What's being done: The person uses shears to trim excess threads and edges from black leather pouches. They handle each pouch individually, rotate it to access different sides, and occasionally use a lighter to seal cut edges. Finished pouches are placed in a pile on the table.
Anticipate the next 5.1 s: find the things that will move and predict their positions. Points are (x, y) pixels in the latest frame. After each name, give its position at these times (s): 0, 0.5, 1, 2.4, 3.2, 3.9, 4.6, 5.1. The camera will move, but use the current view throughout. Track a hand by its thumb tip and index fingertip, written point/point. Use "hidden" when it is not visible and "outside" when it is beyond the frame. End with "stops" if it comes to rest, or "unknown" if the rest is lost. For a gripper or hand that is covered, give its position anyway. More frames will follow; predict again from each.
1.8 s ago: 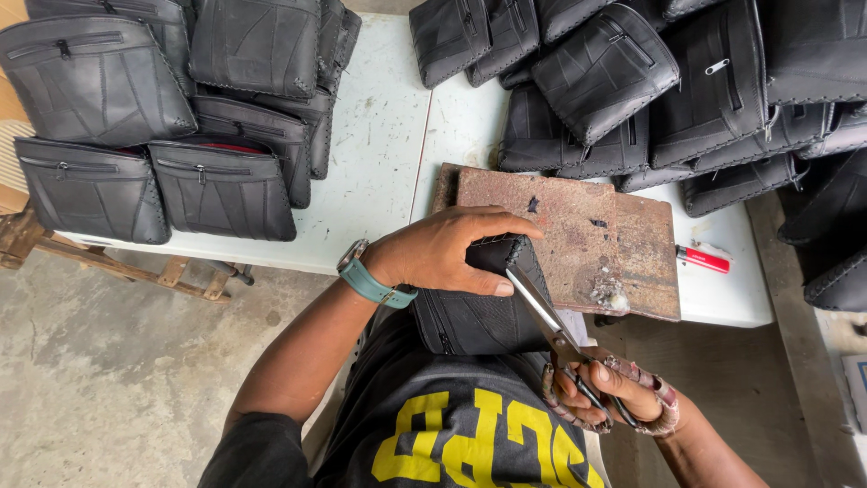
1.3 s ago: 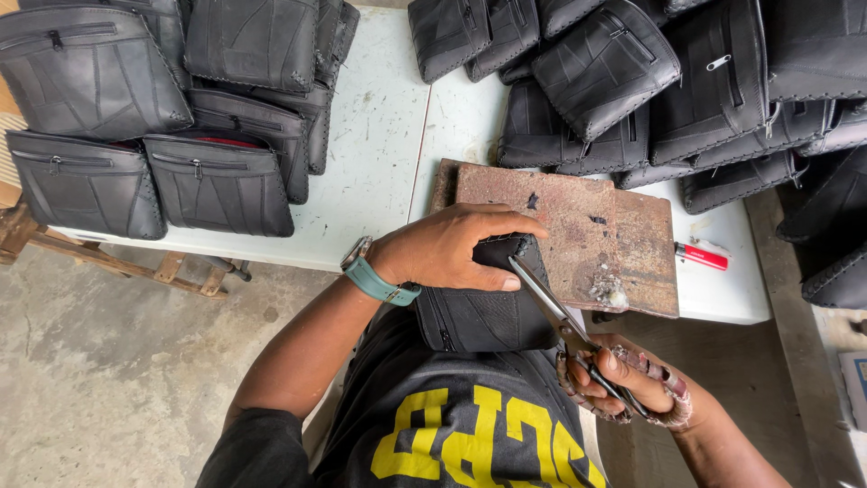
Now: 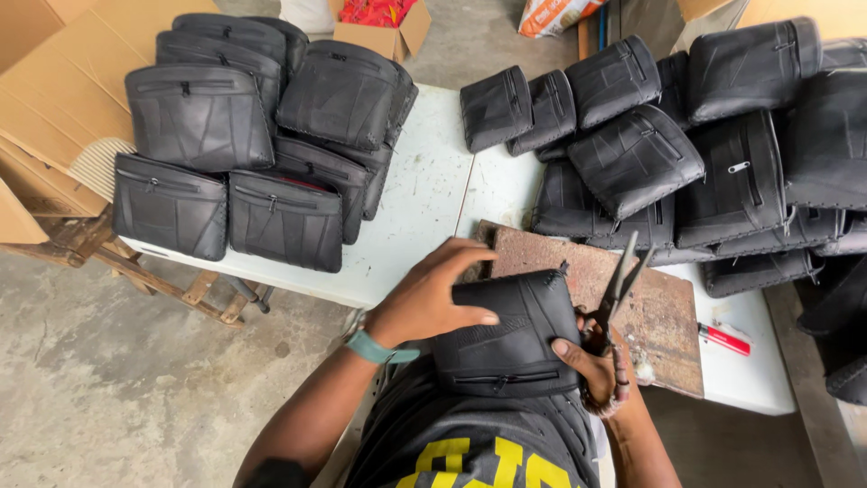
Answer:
black leather zip pouch: (507, 333) (499, 354) (497, 355) (507, 356) (469, 355) (472, 347) (478, 354) (477, 354)
metal shears with wrapped handles: (604, 314) (594, 332) (595, 319) (605, 323) (566, 312) (605, 377) (565, 408) (569, 404)
left hand: (488, 323)/(488, 258) (536, 328)/(549, 295) (543, 320)/(554, 308) (543, 304)/(543, 297) (516, 316)/(518, 308) (510, 326)/(525, 309) (518, 356)/(531, 317) (517, 352)/(531, 317)
right hand: (555, 341)/(570, 326) (547, 358)/(557, 342) (554, 359)/(559, 335) (558, 357)/(572, 332) (526, 332)/(540, 320) (612, 402)/(593, 420) (587, 421)/(572, 451) (579, 424)/(582, 450)

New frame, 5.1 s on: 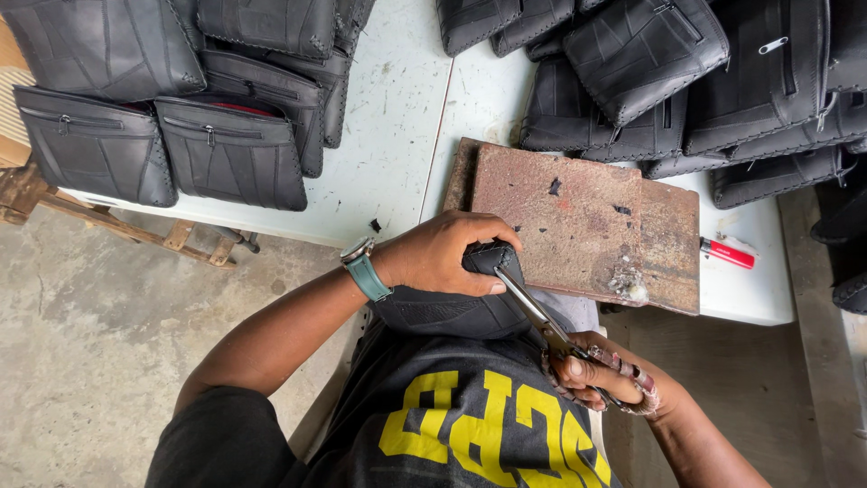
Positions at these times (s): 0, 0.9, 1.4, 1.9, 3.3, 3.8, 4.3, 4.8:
black leather zip pouch: (454, 298) (440, 299) (439, 299) (440, 297) (488, 269) (498, 262) (494, 270) (497, 272)
metal shears with wrapped handles: (559, 340) (568, 337) (570, 328) (584, 330) (603, 234) stops
red lighter: (727, 253) (727, 253) (727, 253) (727, 253) (727, 253) (727, 253) (727, 253) (698, 226)
left hand: (498, 293)/(515, 252) (473, 309)/(527, 267) (477, 311)/(530, 269) (474, 310)/(528, 266) (488, 246)/(511, 181) (450, 204)/(445, 175) (442, 205)/(443, 190) (442, 203)/(446, 192)
right hand: (569, 363)/(574, 384) (616, 344)/(586, 388) (613, 340)/(598, 373) (605, 358)/(585, 337) (534, 292)/(547, 249) (556, 263)/(597, 239) (583, 243)/(588, 256) (680, 223)/(680, 222)

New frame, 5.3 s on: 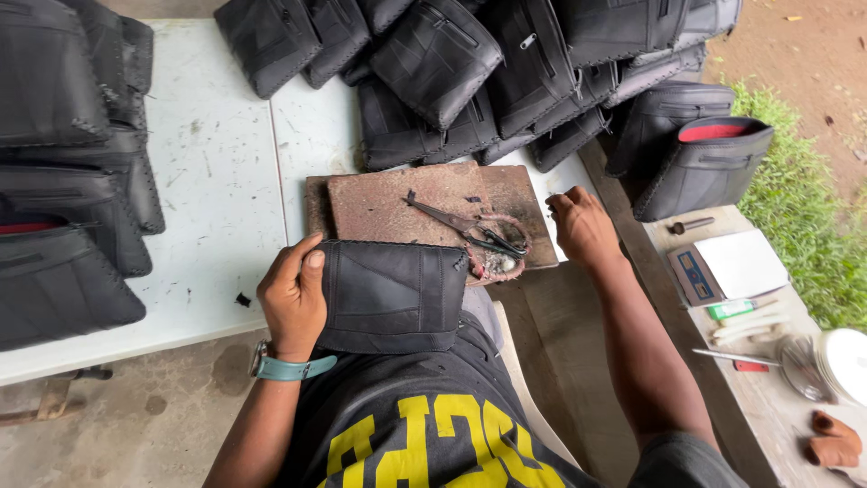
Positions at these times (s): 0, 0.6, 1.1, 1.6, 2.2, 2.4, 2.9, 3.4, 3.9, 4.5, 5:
black leather zip pouch: (390, 296) (391, 298) (384, 297) (395, 298) (392, 299) (390, 298) (384, 297) (362, 284) (344, 279) (350, 284) (351, 286)
green lighter: (732, 309) (732, 309) (732, 309) (732, 309) (732, 309) (750, 327) outside (617, 228) (612, 239) (608, 240) (593, 238)
left hand: (317, 250)/(316, 236) (320, 252)/(319, 238) (315, 252)/(313, 237) (326, 254)/(323, 238) (324, 254)/(320, 237) (322, 255)/(320, 237) (314, 252)/(312, 236) (288, 235)/(286, 231) (262, 239)/(265, 233) (270, 242)/(274, 237) (271, 244)/(275, 237)
right hand: (557, 211)/(552, 203) (809, 342)/(810, 329) (779, 341)/(788, 327) (719, 329)/(746, 326) (714, 332)/(751, 353) (712, 330)/(757, 339) (780, 312)/(806, 303) (571, 251)/(567, 204) (587, 232)/(547, 243) (550, 237)/(550, 257) (540, 235)/(542, 260)

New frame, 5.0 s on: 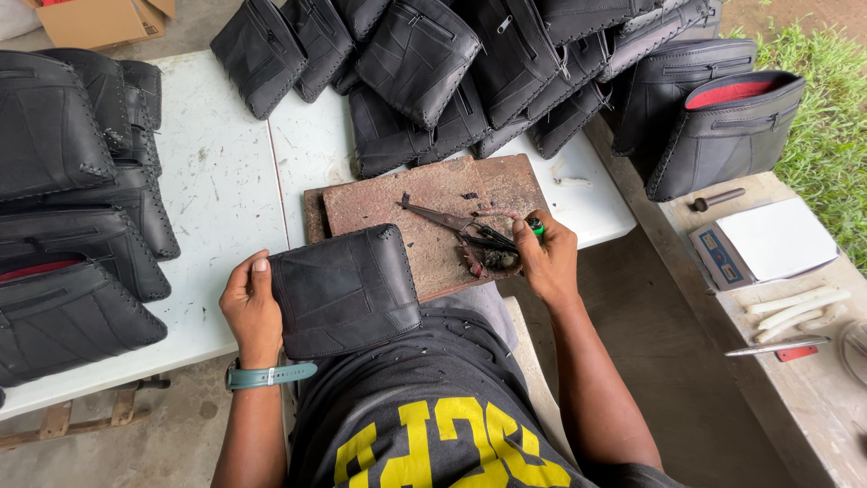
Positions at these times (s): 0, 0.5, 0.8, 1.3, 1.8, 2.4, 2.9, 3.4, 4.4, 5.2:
black leather zip pouch: (344, 291) (340, 295) (336, 297) (343, 297) (351, 328) (314, 349) (338, 357) (335, 354) (343, 358) (343, 352)
metal shears with wrapped handles: (466, 226) (466, 226) (466, 226) (466, 226) (465, 238) (511, 234) (355, 308) (444, 286) (463, 359) (474, 357)
green lighter: (535, 226) (550, 219) (632, 223) (766, 229) hidden hidden hidden hidden hidden hidden
left hand: (261, 260)/(266, 253) (261, 262)/(265, 255) (260, 264)/(264, 257) (262, 255)/(268, 250) (356, 311)/(353, 237) (350, 302)/(354, 256) (360, 303)/(369, 252) (372, 334)/(377, 256) (394, 341)/(396, 274) (392, 354)/(401, 282)
right hand: (521, 222)/(528, 247) (543, 220)/(546, 215) (739, 199)/(738, 195) (747, 221)/(782, 219) (486, 258)/(484, 226) (479, 269)/(501, 254) (379, 299)/(374, 277) (403, 310)/(420, 287) (486, 364)/(493, 402) (489, 381)/(490, 395)

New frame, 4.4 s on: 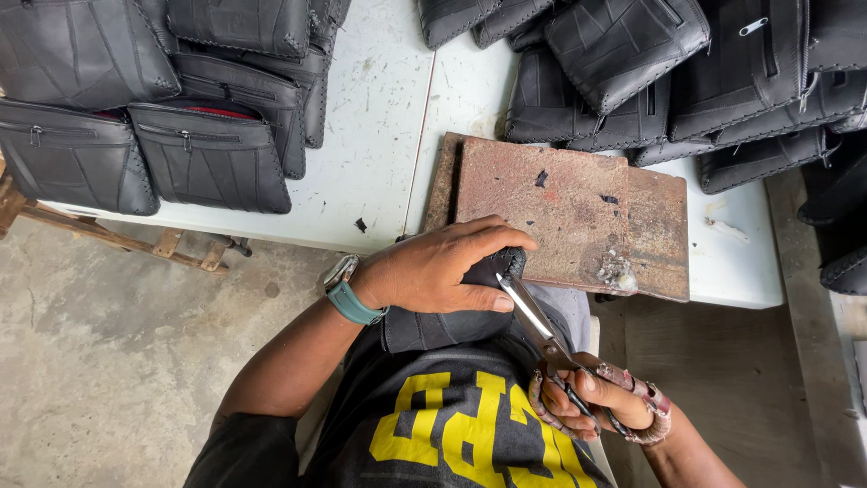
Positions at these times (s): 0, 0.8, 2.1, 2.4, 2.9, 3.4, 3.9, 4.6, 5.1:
metal shears with wrapped handles: (557, 355) (567, 357) (565, 363) (572, 365) (571, 326) (578, 312) (598, 326) (559, 348) (559, 348)
left hand: (511, 312)/(533, 246) (502, 324)/(536, 257) (511, 315)/(534, 248) (506, 320)/(534, 249) (491, 307)/(533, 245) (503, 294)/(528, 242) (492, 300)/(530, 233) (499, 292)/(524, 219) (504, 292)/(528, 221)
right hand: (590, 372)/(574, 409) (588, 389)/(570, 400) (603, 385)/(587, 414) (604, 390)/(579, 406) (625, 336)/(596, 371) (616, 334)/(605, 350) (598, 367)/(613, 355) (614, 353)/(572, 404) (603, 360)/(574, 404)

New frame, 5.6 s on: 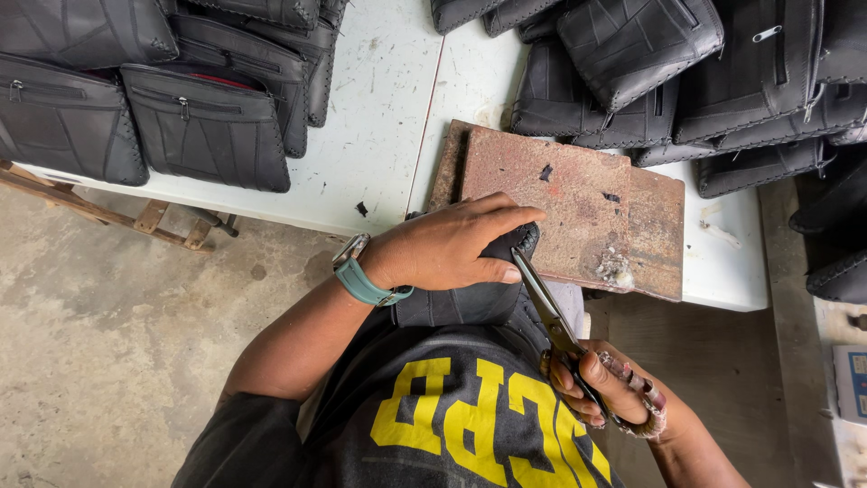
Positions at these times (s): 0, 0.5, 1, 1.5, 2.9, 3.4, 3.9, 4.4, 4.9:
black leather zip pouch: (463, 294) (458, 290) (460, 228) (508, 171) (480, 277) (484, 291) (485, 294) (487, 300) (489, 304)
metal shears with wrapped handles: (565, 342) (623, 313) (606, 221) (658, 184) (613, 293) (571, 340) (574, 335) (597, 337) (595, 336)
left hand: (513, 280)/(539, 209) (516, 284)/(533, 214) (391, 134)/(412, 126) (423, 159)/(458, 169) (511, 254)/(534, 205) (518, 287)/(558, 229) (525, 286)/(559, 231) (528, 274)/(556, 243) (515, 295)/(563, 252)
right hand: (596, 360)/(578, 393) (616, 334)/(627, 340) (603, 257)/(624, 235) (582, 242)/(592, 215) (633, 327)/(582, 329) (609, 352)/(577, 388) (603, 359)/(587, 389) (654, 359)/(596, 382) (659, 345)/(625, 384)

